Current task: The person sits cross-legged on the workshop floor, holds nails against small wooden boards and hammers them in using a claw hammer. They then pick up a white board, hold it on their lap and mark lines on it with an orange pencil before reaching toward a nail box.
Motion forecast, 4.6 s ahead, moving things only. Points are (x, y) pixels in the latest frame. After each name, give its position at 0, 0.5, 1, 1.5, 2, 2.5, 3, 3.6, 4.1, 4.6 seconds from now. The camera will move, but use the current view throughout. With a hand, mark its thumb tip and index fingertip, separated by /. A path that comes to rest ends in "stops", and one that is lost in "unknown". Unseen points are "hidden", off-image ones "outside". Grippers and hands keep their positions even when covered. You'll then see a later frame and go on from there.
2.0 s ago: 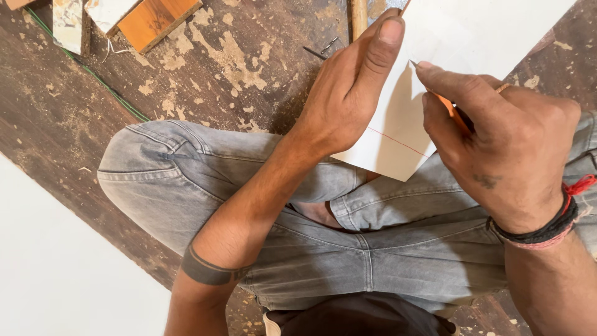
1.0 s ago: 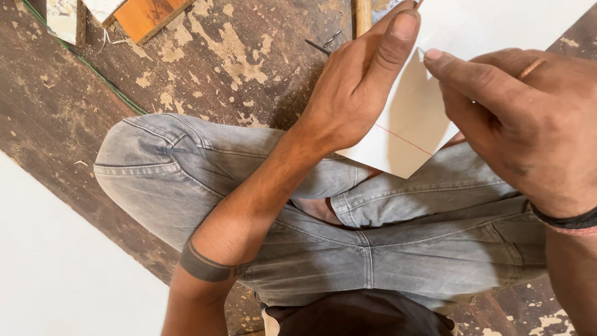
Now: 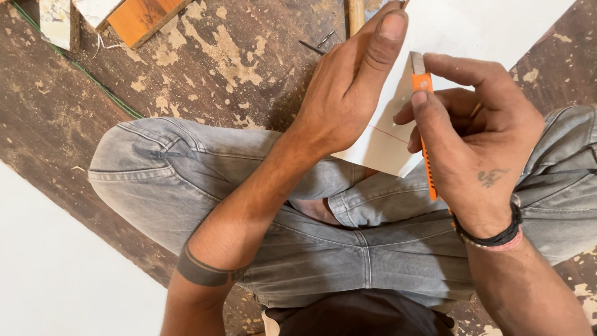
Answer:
white board with red line: (446, 49) (441, 56) (454, 50) (457, 44) (451, 47) (451, 41) (450, 44) (454, 47) (437, 54) (436, 71)
orange utility knife: (425, 131) (399, 151) (408, 123) (417, 110) (426, 97) (437, 82) (444, 84) (451, 87) (528, 76) (573, 36)
left hand: (384, 32)/(403, 0) (384, 32)/outside (371, 42)/(396, 12) (377, 32)/(403, 6) (387, 30)/(403, 5) (378, 38)/(405, 11) (389, 28)/(406, 9) (380, 28)/(404, 15) (358, 8)/(379, 19) outside/(335, 11)
right hand: (422, 92)/(433, 61) (391, 108)/(394, 84) (396, 123)/(399, 95) (410, 91)/(399, 61) (426, 96)/(413, 75) (422, 84)/(425, 58) (427, 70)/(412, 53) (443, 95)/(453, 57) (550, 49)/(563, 13) (560, 43)/(536, 20)

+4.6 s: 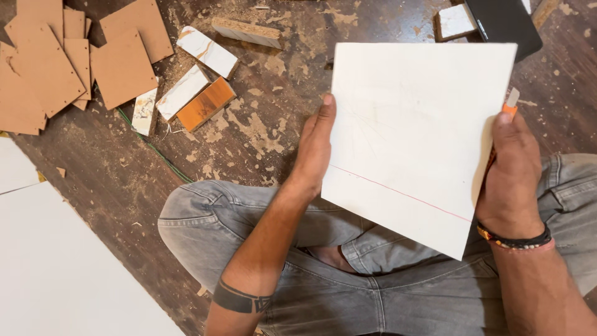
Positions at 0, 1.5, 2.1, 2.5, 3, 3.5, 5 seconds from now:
white board with red line: (413, 140) (411, 160) (394, 145) (390, 131) (411, 134) (397, 140) (409, 151)
orange utility knife: (508, 112) (484, 131) (464, 127) (459, 132) (518, 124) (494, 118) (411, 144)
left hand: (327, 100)/(337, 102) (404, 151)/(395, 95) (374, 136)/(367, 81) (376, 137)/(378, 89) (372, 132)/(369, 114) (377, 140)/(370, 115) (395, 163)/(387, 125)
right hand: (499, 118)/(481, 102) (460, 128)/(460, 129) (447, 128)/(449, 113) (436, 128)/(427, 120) (496, 113)/(487, 101) (489, 120)/(477, 106) (414, 148)/(417, 138)

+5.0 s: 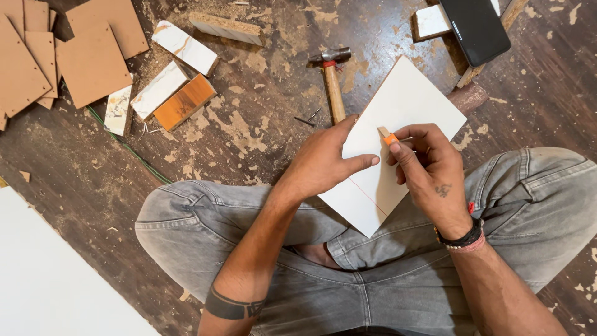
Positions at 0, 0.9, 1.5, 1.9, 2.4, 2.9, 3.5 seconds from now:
white board with red line: (390, 149) (391, 146) (391, 144) (390, 142) (385, 155) (374, 143) (380, 156)
orange utility knife: (392, 142) (388, 144) (384, 149) (382, 152) (375, 143) outside outside
left hand: (377, 161)/(368, 123) (379, 161)/(368, 123) (381, 162)/(367, 123) (378, 161)/(365, 119) (382, 148)/(367, 119) (354, 132)/(347, 116) (367, 139)/(354, 120)
right hand: (395, 145)/(398, 136) (393, 149)/(393, 139) (389, 152)/(390, 146) (387, 153)/(386, 148) (382, 145)/(377, 141) outside outside

